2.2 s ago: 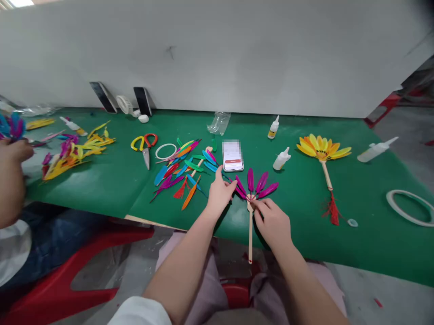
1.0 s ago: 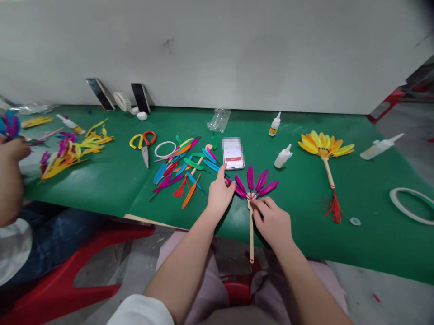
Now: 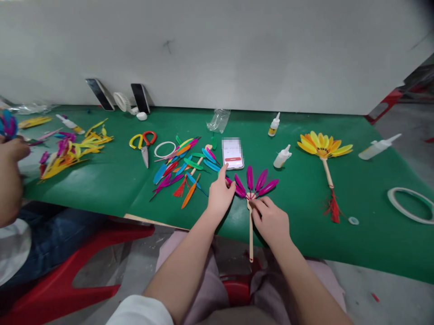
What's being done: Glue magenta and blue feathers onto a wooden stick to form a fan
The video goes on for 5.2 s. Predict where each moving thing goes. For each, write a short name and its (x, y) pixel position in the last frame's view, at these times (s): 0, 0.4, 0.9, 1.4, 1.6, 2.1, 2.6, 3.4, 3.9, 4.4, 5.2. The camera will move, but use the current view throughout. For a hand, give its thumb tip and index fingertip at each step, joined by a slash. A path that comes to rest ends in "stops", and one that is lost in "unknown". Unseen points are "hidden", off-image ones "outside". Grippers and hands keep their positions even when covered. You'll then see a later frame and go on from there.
left hand: (234, 183)/(227, 164) (233, 183)/(227, 165) (232, 183)/(227, 165) (232, 184)/(226, 166) (231, 184)/(226, 167) (226, 181)/(220, 171) (242, 206)/(249, 202) stops

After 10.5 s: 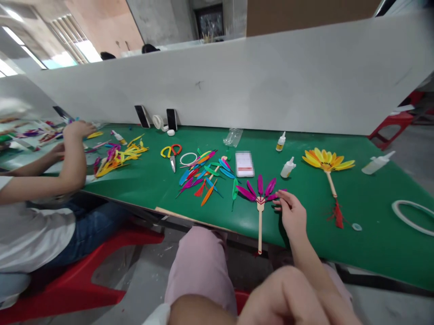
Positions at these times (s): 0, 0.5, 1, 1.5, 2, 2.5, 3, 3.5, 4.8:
blue feather: hidden hidden hidden hidden (193, 158) (274, 176) (278, 180) (277, 181) (276, 184)
left hand: outside (209, 195)/(208, 190) (190, 182)/(190, 182) (198, 177)/(196, 179) (198, 171)/(186, 154) (271, 192)/(264, 162) (267, 189)/(266, 166) (257, 197)/(260, 198) (262, 209)/(261, 214)
right hand: (282, 199)/(279, 192) (279, 196)/(279, 199) (284, 194)/(286, 212) (279, 195)/(281, 191) (296, 187)/(291, 188) (268, 179)/(266, 179) (277, 180)/(276, 176) (275, 181)/(273, 176) (276, 183)/(272, 177)

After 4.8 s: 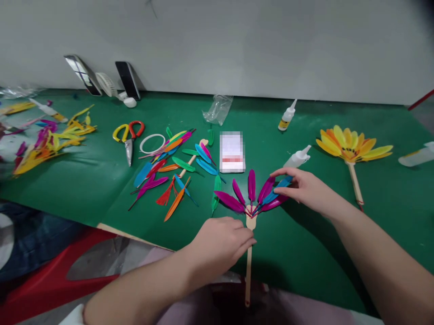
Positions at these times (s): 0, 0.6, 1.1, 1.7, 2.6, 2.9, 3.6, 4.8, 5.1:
blue feather: (277, 190) (234, 165) (234, 166) (235, 168) (235, 171) stops
glue bottle with yellow label: (297, 159) (297, 159) (303, 157) (332, 217) (279, 202) stops
left hand: (253, 240)/(252, 240) (234, 191)/(233, 206) (229, 188)/(230, 178) (230, 190)/(227, 177) (232, 193)/(229, 178) stops
right hand: (277, 189)/(272, 177) (320, 168)/(329, 153) (294, 163)/(303, 150) (319, 226)/(302, 188) (266, 201)/(274, 214) (266, 203)/(275, 215) (264, 203)/(276, 216) (266, 202)/(273, 201) (265, 202)/(272, 201)

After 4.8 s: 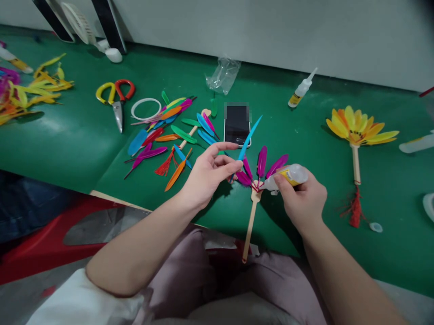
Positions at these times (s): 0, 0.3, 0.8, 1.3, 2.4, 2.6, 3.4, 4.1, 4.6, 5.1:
glue bottle with yellow label: (287, 177) (286, 177) (289, 177) (316, 173) (283, 178) stops
right hand: (275, 175)/(280, 175) (274, 175)/(279, 175) (276, 174)/(282, 173) (311, 166)/(309, 165) (269, 177)/(277, 177) stops

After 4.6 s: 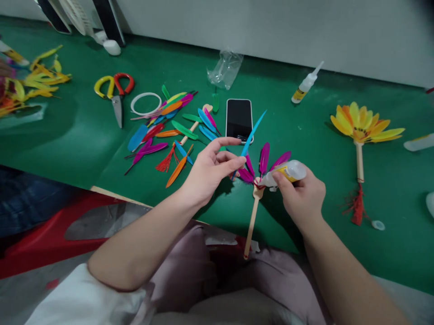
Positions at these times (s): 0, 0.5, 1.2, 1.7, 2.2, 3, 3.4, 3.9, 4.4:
blue feather: (251, 136) (250, 137) (250, 136) (250, 136) (248, 137) (248, 136) (252, 136) (267, 149) (269, 153)
glue bottle with yellow label: (285, 173) (285, 173) (287, 174) (300, 175) (304, 177) (327, 168) (348, 147) (317, 151) (314, 153)
left hand: (247, 158)/(241, 144) (247, 159)/(241, 145) (247, 158)/(241, 144) (246, 159)/(241, 143) (245, 158)/(240, 142) (245, 158)/(240, 143) (248, 162)/(239, 153) (259, 174)/(245, 171) (259, 176)/(247, 163)
right hand: (275, 172)/(280, 174) (273, 173)/(279, 175) (276, 171)/(282, 173) (291, 172)/(291, 167) (295, 174)/(294, 168) (327, 162)/(319, 159) (345, 154)/(353, 142) (303, 154)/(319, 148) (300, 157)/(317, 149)

